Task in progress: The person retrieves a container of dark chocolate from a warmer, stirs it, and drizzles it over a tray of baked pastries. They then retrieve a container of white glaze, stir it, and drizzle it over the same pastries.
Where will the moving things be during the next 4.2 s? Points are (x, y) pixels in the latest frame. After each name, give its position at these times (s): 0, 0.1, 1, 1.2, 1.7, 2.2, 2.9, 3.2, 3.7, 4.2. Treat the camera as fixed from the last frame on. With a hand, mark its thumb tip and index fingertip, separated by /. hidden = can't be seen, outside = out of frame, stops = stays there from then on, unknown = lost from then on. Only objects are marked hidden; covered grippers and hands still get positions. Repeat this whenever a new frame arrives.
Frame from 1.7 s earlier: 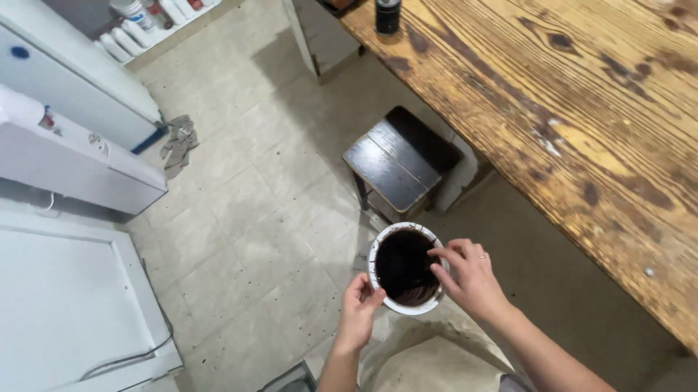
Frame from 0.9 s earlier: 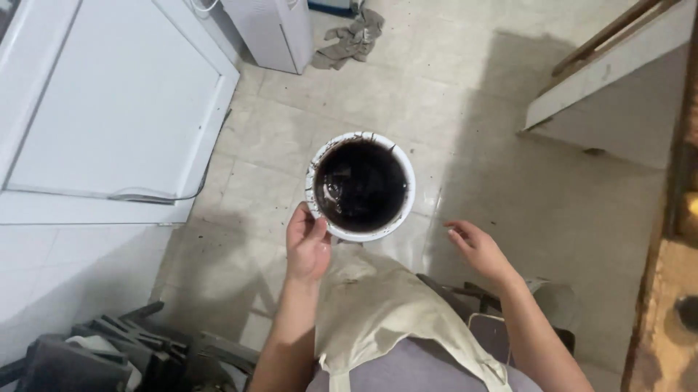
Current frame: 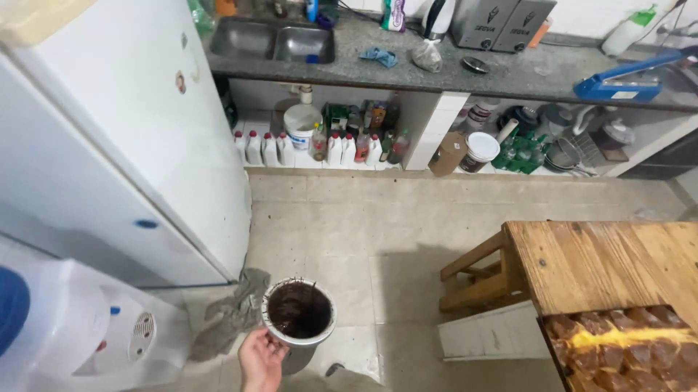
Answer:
metal pot of dark chocolate: (299, 316) (299, 269) (487, 15) outside outside outside stops
chocolate-stained round metal lid: (474, 65) (474, 65) (474, 65) (474, 65) (474, 65) (474, 65) (479, 64) (482, 63) outside outside
left hand: (265, 331)/(266, 333) (269, 279)/(271, 279) outside outside outside outside/(479, 2) (468, 63)/(465, 70) (468, 69)/(470, 69) (478, 25)/(481, 29) (461, 47)/(465, 51)
right hand: (433, 364)/(434, 366) (422, 311)/(422, 319) (455, 208)/(452, 217) (479, 194)/(476, 202) (514, 159)/(511, 164) (532, 86)/(526, 91) (499, 57)/(495, 65) (504, 53)/(499, 62) outside outside

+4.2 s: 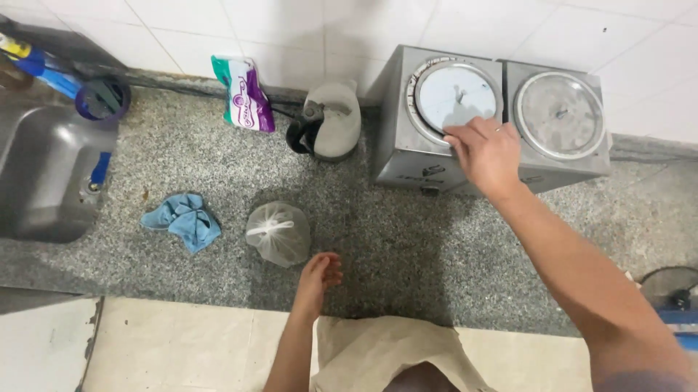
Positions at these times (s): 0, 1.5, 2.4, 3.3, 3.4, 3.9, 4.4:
plain round metal lid: (558, 114) (558, 114) (558, 114) (558, 114) (558, 114) (553, 119) (632, 217)
left hand: (326, 254)/(338, 257) (340, 282)/(345, 282) (376, 301)/(378, 299) (379, 329)/(380, 330) (379, 322)/(379, 323) (391, 288)/(395, 287) (375, 304)/(378, 306)
right hand: (445, 132)/(447, 127) (427, 193)/(423, 197) (459, 202)/(437, 204) (452, 218)/(440, 217) (504, 207)/(492, 206) (555, 108)/(563, 109) (642, 220)/(648, 209)

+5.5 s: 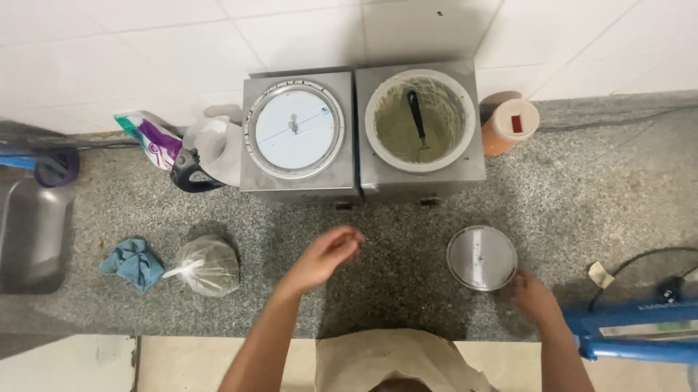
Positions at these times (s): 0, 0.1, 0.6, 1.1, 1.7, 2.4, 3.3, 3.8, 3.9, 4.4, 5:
metal pot of white glaze: (420, 120) (420, 120) (423, 117) (425, 121) (431, 285) outside outside outside outside outside outside
black-handled white glaze spoon: (418, 123) (418, 123) (418, 123) (421, 120) (444, 245) hidden outside outside outside outside hidden
left hand: (355, 246)/(364, 241) (373, 204)/(377, 190) (399, 89)/(382, 92) (401, 65)/(383, 73) (477, 232)/(436, 231) outside outside outside outside outside outside
right hand: (519, 278)/(516, 280) (527, 258)/(527, 253) (455, 175)/(462, 152) (481, 193)/(477, 165) (521, 391)/(523, 377) outside outside outside outside outside outside

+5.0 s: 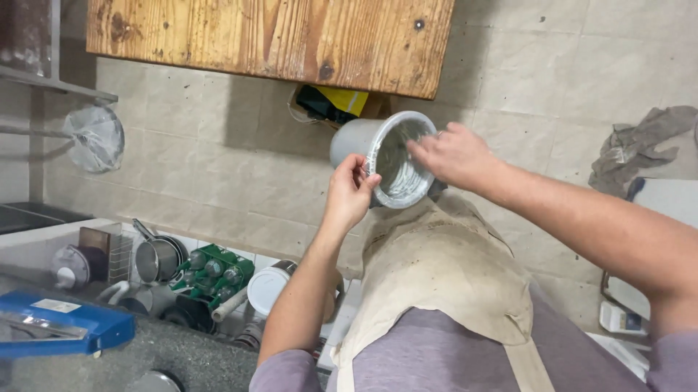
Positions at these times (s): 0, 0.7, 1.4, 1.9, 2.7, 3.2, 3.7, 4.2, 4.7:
metal pot of white glaze: (388, 157) (417, 134) (451, 94) (483, 56) outside outside outside outside outside
left hand: (378, 176)/(372, 170) (397, 158)/(397, 149) (428, 108)/(427, 97) (474, 91)/(465, 82) (613, 10)/outside outside outside outside outside
right hand: (422, 156)/(412, 146) (425, 134)/(425, 138) (451, 117)/(454, 120) (473, 96)/(478, 100) (586, 49)/(593, 60) outside outside outside outside

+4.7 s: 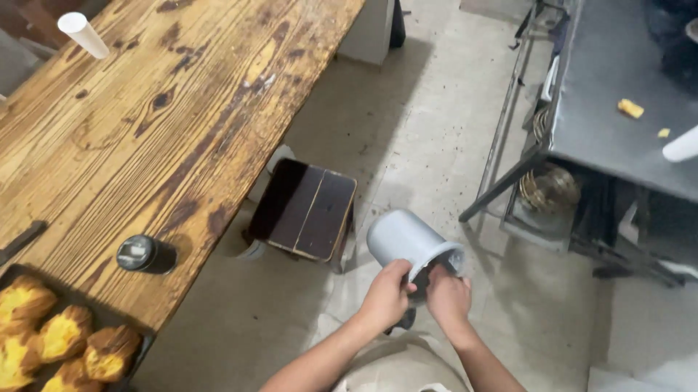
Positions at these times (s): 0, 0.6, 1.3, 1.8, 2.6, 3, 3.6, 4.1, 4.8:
metal pot of white glaze: (412, 249) (440, 83) outside outside outside outside outside outside outside
left hand: (412, 279)/(412, 276) (459, 102)/(453, 104) outside outside outside outside outside outside outside
right hand: (432, 285)/(433, 278) (460, 131)/(460, 131) (479, 8)/(480, 17) (482, 3)/(483, 6) outside outside outside outside outside

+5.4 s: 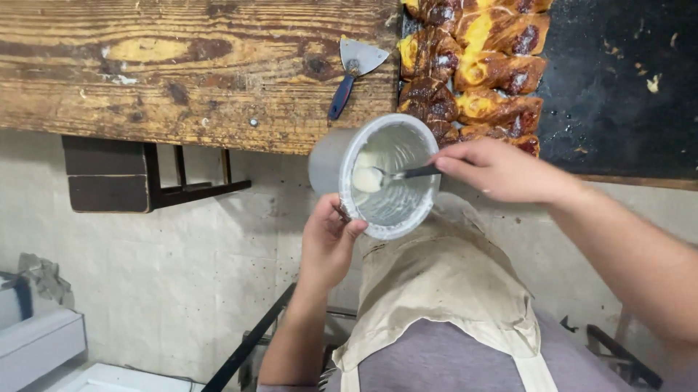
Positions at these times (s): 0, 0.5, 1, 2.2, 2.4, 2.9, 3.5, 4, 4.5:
metal pot of white glaze: (377, 175) (361, 179) (344, 174) (335, 186) (335, 193) (341, 192) (354, 163) (355, 155) (356, 173)
black-handled white glaze spoon: (404, 174) (494, 22) outside (461, 114) (458, 72) (465, 26) outside outside (489, 33)
left hand: (364, 220)/(356, 214) (355, 223)/(345, 217) (342, 218)/(330, 210) (330, 231)/(319, 223) (330, 238)/(320, 230) (340, 236)/(330, 230) (353, 208)/(343, 204) (355, 200)/(346, 196) (358, 217)/(346, 211)
right hand: (439, 163)/(429, 173) (548, 4)/(554, 17) outside (488, 91)/(492, 92) (489, 61)/(499, 70) outside/(513, 3) outside outside (533, 13)/(533, 24)

